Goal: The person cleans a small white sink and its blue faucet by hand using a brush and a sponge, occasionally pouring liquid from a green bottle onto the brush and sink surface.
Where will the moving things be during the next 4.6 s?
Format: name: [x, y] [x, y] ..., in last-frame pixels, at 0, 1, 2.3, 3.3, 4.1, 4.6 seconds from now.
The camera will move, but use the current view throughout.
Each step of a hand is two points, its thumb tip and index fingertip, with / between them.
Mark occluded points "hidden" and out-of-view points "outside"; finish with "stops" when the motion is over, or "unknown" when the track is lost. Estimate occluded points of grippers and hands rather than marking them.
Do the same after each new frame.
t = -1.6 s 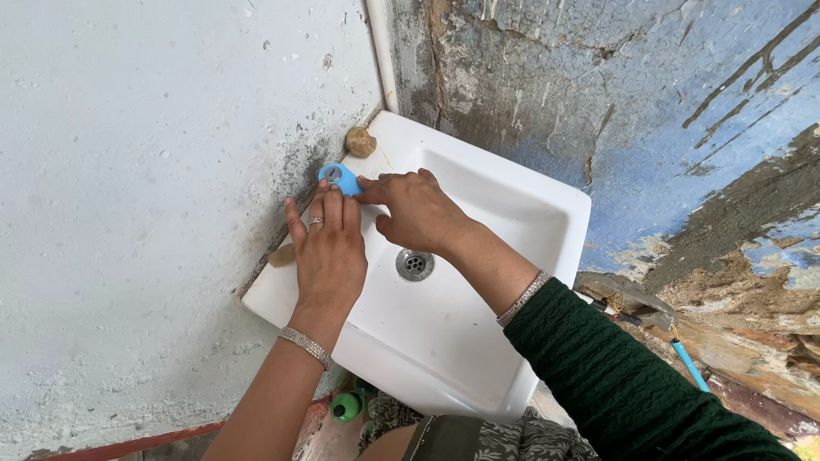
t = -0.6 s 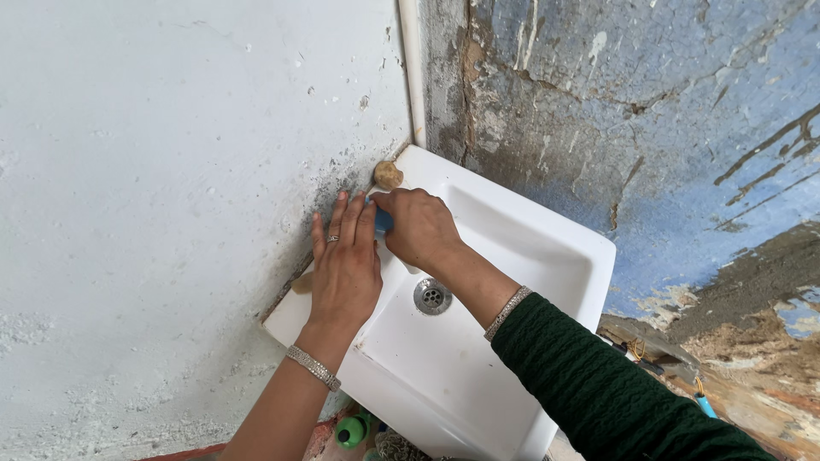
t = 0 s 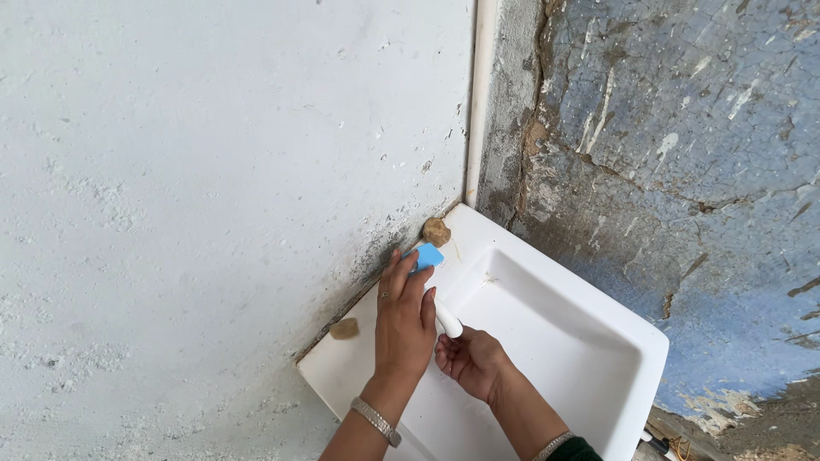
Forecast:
left hand: [430, 289]/[428, 270] [455, 330]/[467, 322] [449, 325]/[457, 330] [444, 327]/[454, 323] [516, 312]/[525, 323] [470, 327]/[476, 346]
right hand: [463, 323]/[445, 335] [497, 292]/[483, 282] [460, 292]/[444, 301] [444, 296]/[451, 309] [529, 289]/[520, 286] [450, 298]/[450, 308]

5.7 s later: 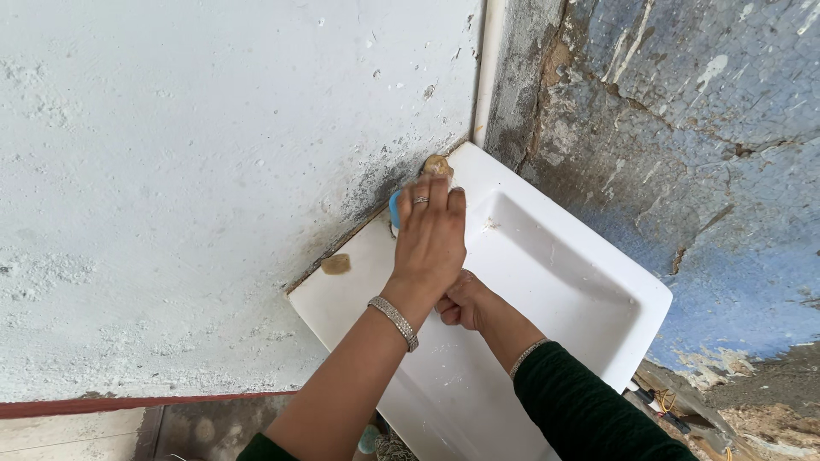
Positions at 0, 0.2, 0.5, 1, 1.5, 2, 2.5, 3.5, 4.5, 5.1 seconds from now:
blue faucet handle: [396, 206] [397, 193] [402, 193] [350, 231] stops
green plastic bottle of blue liquid: hidden hidden hidden hidden hidden [343, 354] [343, 354] [343, 354] [328, 379] outside
long-handled blue brush: hidden hidden hidden hidden hidden [332, 401] [332, 401] [359, 374] [313, 423] outside
round teal and white scrub brush: hidden hidden [345, 422] [345, 422] [345, 422] [345, 422] [345, 422] hidden [332, 406] outside
left hand: [455, 219]/[459, 209] [434, 213]/[430, 177] [451, 244]/[443, 236] [400, 325]/[394, 308] outside outside/[279, 459] [331, 415]/[334, 403] [346, 392]/[345, 374] [333, 428]/[315, 393] outside
right hand: [421, 276]/[424, 282] [445, 278]/[446, 267] [471, 256]/[457, 253] [458, 254]/[482, 265] outside/[310, 453] [313, 459]/[308, 448] [362, 393]/[358, 388] [369, 362]/[384, 354] [327, 378]/[336, 361] outside

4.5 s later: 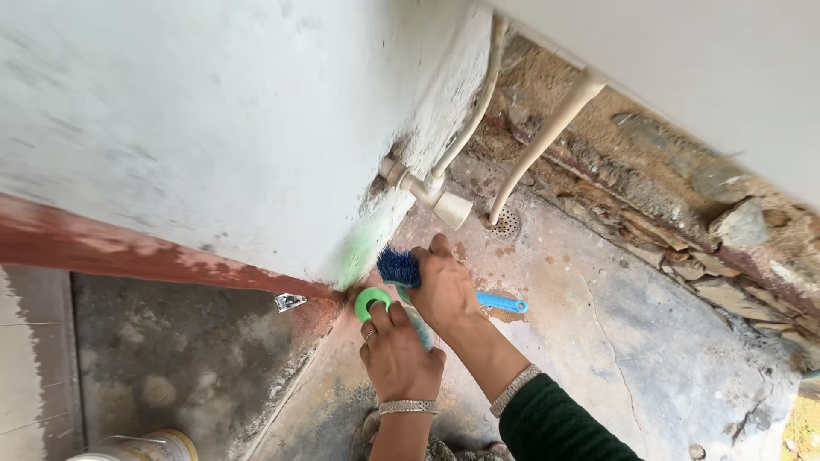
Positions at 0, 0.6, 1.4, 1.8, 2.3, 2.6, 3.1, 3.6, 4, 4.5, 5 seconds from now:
green plastic bottle of blue liquid: [405, 292] outside hidden outside outside outside outside outside outside outside outside
round teal and white scrub brush: [418, 330] hidden outside [603, 38] outside outside [626, 10] stops

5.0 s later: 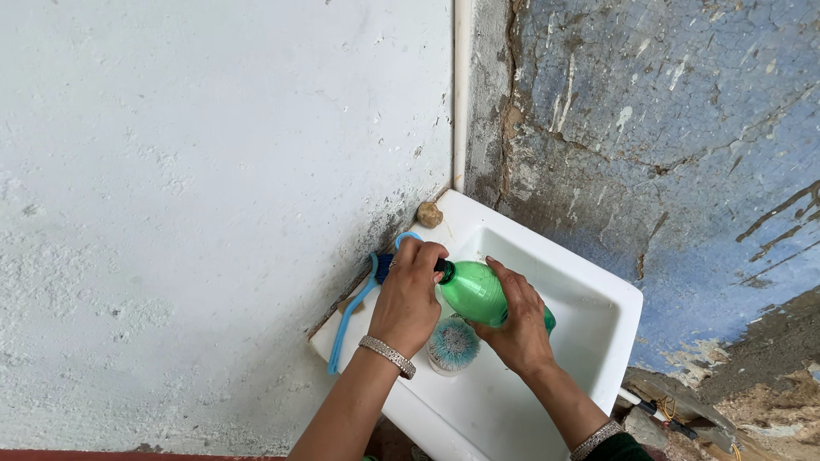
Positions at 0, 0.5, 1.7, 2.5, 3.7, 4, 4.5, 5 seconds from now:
green plastic bottle of blue liquid: [489, 297] [499, 312] [534, 297] [531, 290] [531, 288] [523, 288] [540, 290] [539, 295]
round teal and white scrub brush: [454, 342] [454, 342] [437, 340] [436, 340] [435, 340] [436, 341] stops
black bottle cap: [441, 268] hidden [363, 317] stops
left hand: [439, 273]/[444, 257] [378, 323]/[381, 312] [448, 369]/[415, 317] stops
right hand: [470, 326]/[490, 261] [491, 343]/[487, 276] [537, 330]/[488, 285] [530, 320]/[481, 286] [532, 325]/[476, 289] [524, 325]/[470, 288] [538, 321]/[491, 281] [535, 327]/[497, 277]

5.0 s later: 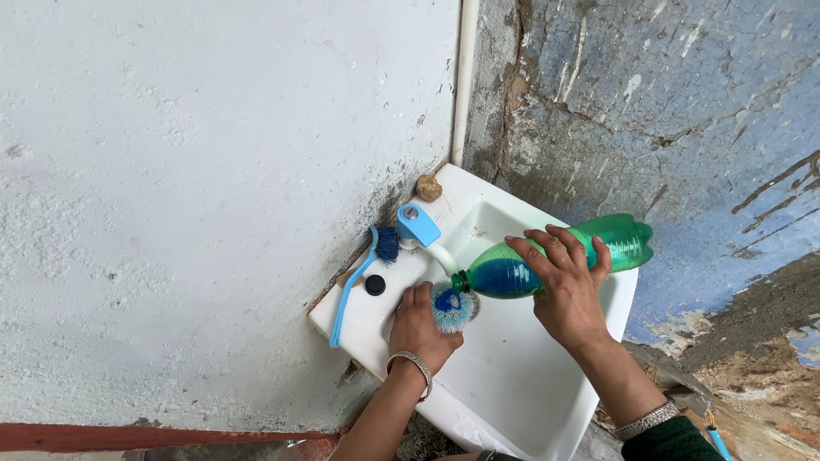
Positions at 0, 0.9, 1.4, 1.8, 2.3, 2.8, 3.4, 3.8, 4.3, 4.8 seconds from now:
green plastic bottle of blue liquid: [553, 260] [492, 272] [476, 282] [475, 288] [477, 293] [472, 302] [253, 458] outside outside [308, 454]
round teal and white scrub brush: [451, 307] [441, 322] [441, 322] [441, 322] [441, 322] [441, 322] [441, 322] [441, 322] [441, 322] hidden
black bottle cap: [374, 284] [408, 266] [432, 253] [446, 258] [447, 254] [439, 251] [148, 444] outside outside hidden
left hand: [458, 337]/[426, 283] [382, 299]/[383, 280] [434, 259]/[431, 240] [438, 264]/[453, 244] [453, 261]/[452, 247] [456, 276]/[426, 227] outside/[174, 460] outside outside outside
right hand: [549, 293]/[508, 242] [485, 319]/[492, 240] [473, 327]/[477, 251] [474, 334]/[476, 253] [473, 339]/[475, 255] [466, 345]/[468, 256] outside/[229, 389] outside outside outside/[311, 455]

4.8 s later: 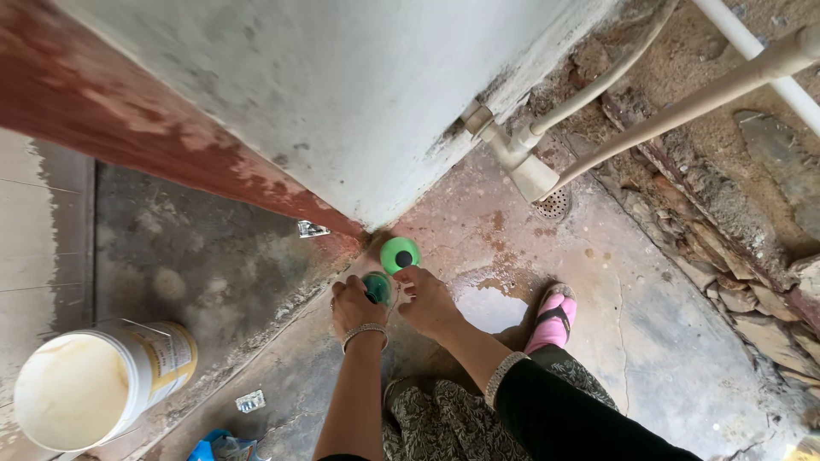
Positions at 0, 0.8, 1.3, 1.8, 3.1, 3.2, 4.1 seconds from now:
green plastic bottle of blue liquid: [375, 288] [371, 286] [368, 282] hidden outside outside hidden
black bottle cap: hidden hidden [365, 291] hidden outside outside hidden
left hand: [376, 306]/[362, 289] [370, 301]/[364, 289] [369, 298]/[362, 282] [422, 218]/[416, 198] outside outside outside
right hand: [404, 307]/[398, 278] [380, 297]/[378, 271] [378, 302]/[377, 278] [444, 219]/[433, 183] outside outside/[773, 3] outside

